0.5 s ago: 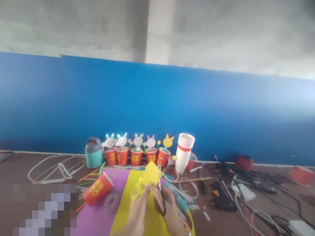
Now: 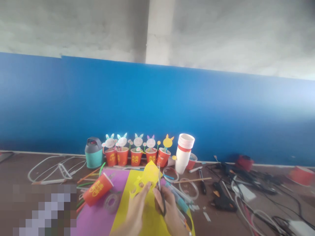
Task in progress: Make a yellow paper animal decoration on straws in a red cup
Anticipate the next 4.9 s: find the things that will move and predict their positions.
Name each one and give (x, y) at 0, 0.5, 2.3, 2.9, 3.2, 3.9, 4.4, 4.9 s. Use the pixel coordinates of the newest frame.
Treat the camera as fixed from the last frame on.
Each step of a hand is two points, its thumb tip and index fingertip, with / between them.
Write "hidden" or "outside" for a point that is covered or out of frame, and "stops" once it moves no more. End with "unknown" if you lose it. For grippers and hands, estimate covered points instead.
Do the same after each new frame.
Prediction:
yellow paper piece with cut-out holes: (147, 178) (146, 178) (142, 176) (140, 177) (141, 179) (140, 178) (139, 176) (141, 179)
left hand: (151, 182)/(149, 184) (150, 182)/(147, 183) (145, 179)/(144, 184) (148, 182)/(147, 183) (151, 184)/(150, 181) (150, 182)/(147, 185) (148, 181)/(145, 185) (153, 185)/(147, 188)

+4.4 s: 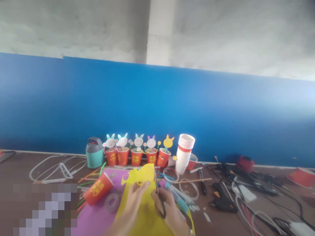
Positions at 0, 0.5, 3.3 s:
left hand: (148, 181)/(145, 185) (153, 185)/(148, 188) (150, 181)/(146, 185)

